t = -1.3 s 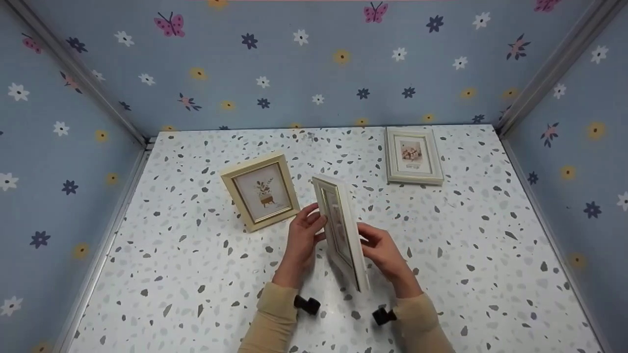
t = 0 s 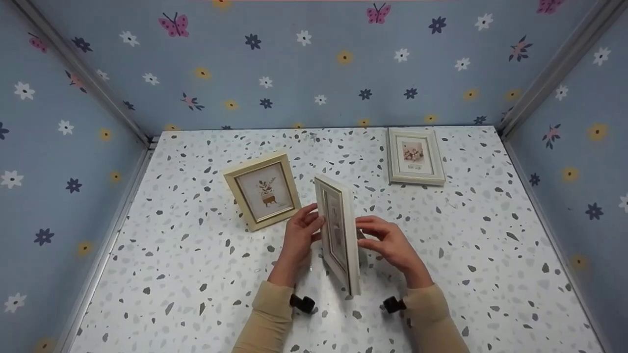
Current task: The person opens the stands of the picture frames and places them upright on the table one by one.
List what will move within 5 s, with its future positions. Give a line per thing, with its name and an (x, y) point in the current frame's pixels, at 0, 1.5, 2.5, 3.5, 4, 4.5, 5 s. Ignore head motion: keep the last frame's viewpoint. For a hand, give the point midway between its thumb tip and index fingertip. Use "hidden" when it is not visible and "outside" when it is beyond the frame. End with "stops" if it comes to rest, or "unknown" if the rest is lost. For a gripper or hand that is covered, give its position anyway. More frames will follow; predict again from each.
silver frame with potted plant picture: (336, 233) (351, 233) (348, 216) (352, 213) (352, 205) (352, 189) (348, 192)
left hand: (316, 206) (318, 209) (311, 205) (316, 203) (315, 194) (316, 182) (315, 185)
right hand: (347, 230) (359, 234) (383, 207) (378, 202) (378, 193) (377, 181) (372, 185)

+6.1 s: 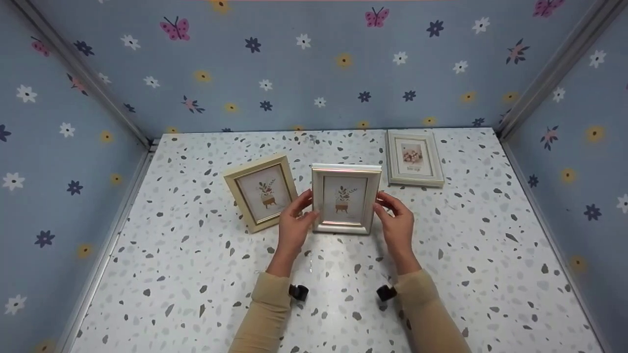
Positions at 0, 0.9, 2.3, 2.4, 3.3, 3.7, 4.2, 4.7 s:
left hand: (308, 196) (306, 206) (363, 229) (366, 231) (377, 238) stops
right hand: (368, 194) (385, 199) (441, 176) (441, 174) (433, 168) stops

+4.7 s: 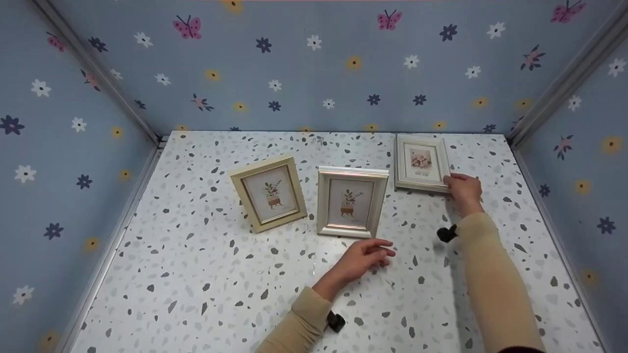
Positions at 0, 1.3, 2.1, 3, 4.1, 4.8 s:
cream frame with pink flower picture: (422, 163) (435, 165) (441, 195) (433, 217) (426, 223) (428, 226)
left hand: (382, 244) (381, 246) (378, 241) (383, 234) stops
right hand: (440, 171) (443, 186) (451, 215) (444, 236) (447, 231) (450, 228)

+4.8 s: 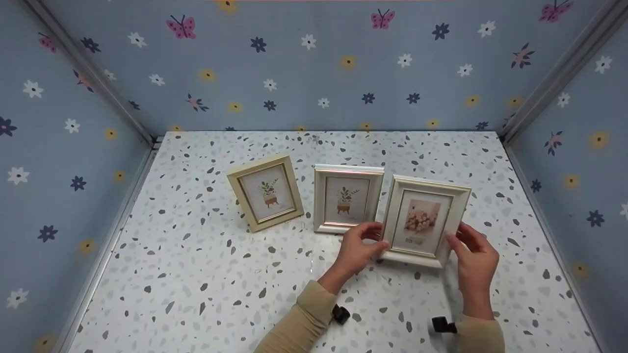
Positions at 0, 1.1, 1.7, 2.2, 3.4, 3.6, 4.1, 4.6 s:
cream frame with pink flower picture: (423, 222) (437, 226) (441, 228) (440, 229) (440, 237) (439, 239) stops
right hand: (445, 223) (457, 224) (456, 225) stops

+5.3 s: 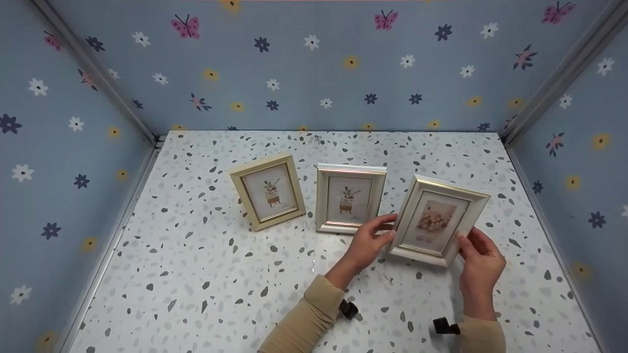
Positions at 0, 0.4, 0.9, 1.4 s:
cream frame with pink flower picture: (435, 222) (438, 215) (439, 208) (436, 206)
left hand: (389, 220) (394, 213) (399, 204) (397, 202)

